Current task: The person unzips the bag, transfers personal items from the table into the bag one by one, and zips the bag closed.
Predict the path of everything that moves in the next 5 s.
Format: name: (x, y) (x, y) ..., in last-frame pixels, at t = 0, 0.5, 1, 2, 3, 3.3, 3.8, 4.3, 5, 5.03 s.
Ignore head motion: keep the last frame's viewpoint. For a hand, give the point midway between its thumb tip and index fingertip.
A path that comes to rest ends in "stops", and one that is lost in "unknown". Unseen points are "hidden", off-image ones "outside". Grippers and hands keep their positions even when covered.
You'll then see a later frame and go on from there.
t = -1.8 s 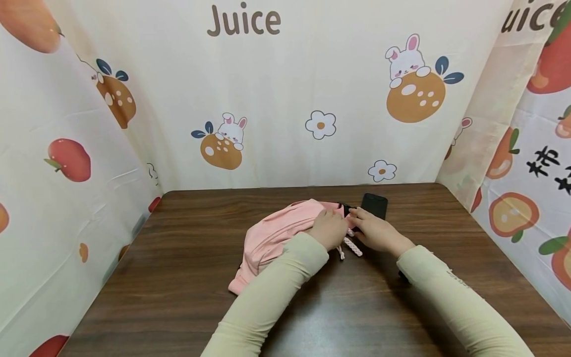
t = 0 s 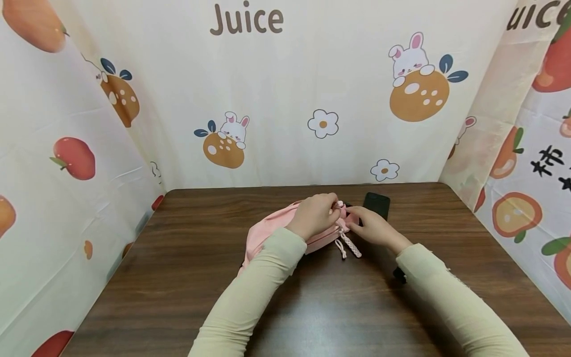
left hand: (338, 210) (335, 208) (326, 208) (296, 216) (289, 224) (284, 225) (268, 232) (249, 243) (229, 261) (229, 263)
right hand: (348, 218) (337, 223) stops

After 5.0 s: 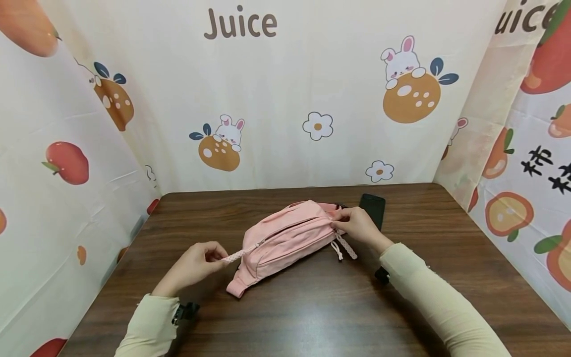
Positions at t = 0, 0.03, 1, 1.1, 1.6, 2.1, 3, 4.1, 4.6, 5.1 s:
left hand: (225, 264) (224, 266) (213, 288) (213, 288) (219, 287) (233, 259) (271, 232) (274, 238) stops
right hand: (332, 226) (332, 226) (332, 227) (332, 227) (332, 227) (331, 227) (331, 226) (329, 223) (314, 222) (307, 228)

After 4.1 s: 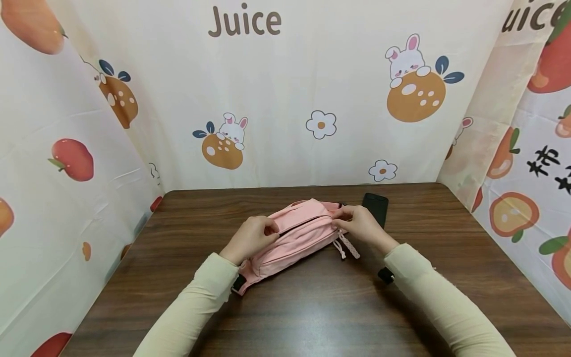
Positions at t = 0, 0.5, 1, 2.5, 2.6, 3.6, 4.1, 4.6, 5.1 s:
left hand: (277, 236) (277, 236) (279, 235) (272, 221) stops
right hand: (332, 222) (317, 220) (309, 226) (319, 246) (318, 245) (343, 202) (367, 193) (379, 200) (378, 207)

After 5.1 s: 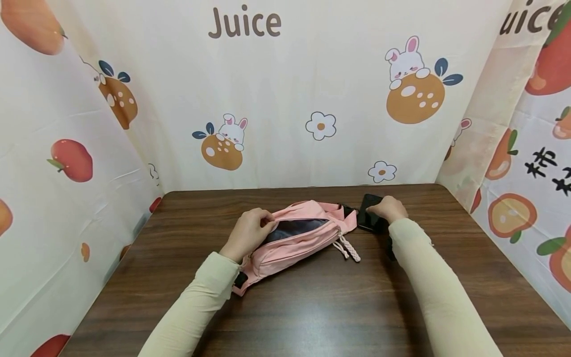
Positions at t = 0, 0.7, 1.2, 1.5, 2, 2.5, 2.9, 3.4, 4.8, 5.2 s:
flat black wallet: (371, 213) (371, 213) (371, 213) (371, 213) (370, 210) (370, 208) (370, 209) (370, 198) (322, 238) (309, 241)
right hand: (377, 208) (376, 209) (375, 208) (375, 208) (379, 207) (380, 204) (382, 205) (382, 195) (328, 231) (316, 232)

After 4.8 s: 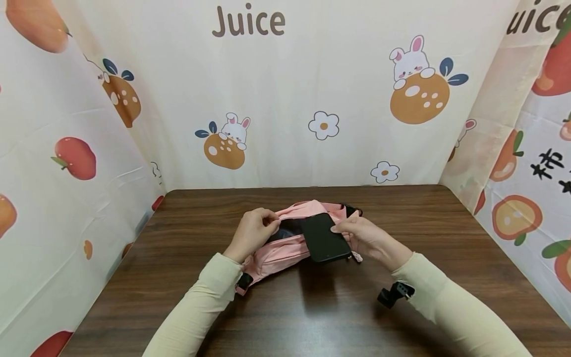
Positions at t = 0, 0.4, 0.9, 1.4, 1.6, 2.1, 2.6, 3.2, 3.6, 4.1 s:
flat black wallet: (325, 238) (312, 241) (306, 233) (302, 229) (300, 228) (295, 231) (295, 231) (293, 231) (292, 232) (292, 235)
right hand: (331, 231) (318, 232) (315, 225) (312, 220) (310, 219) (303, 224) (306, 228) (303, 229) stops

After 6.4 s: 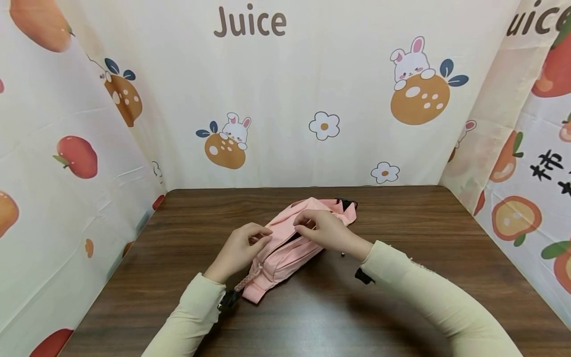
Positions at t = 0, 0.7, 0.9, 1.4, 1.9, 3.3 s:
right hand: (296, 230) (267, 251) (261, 264) (255, 277) (259, 281) (265, 252)

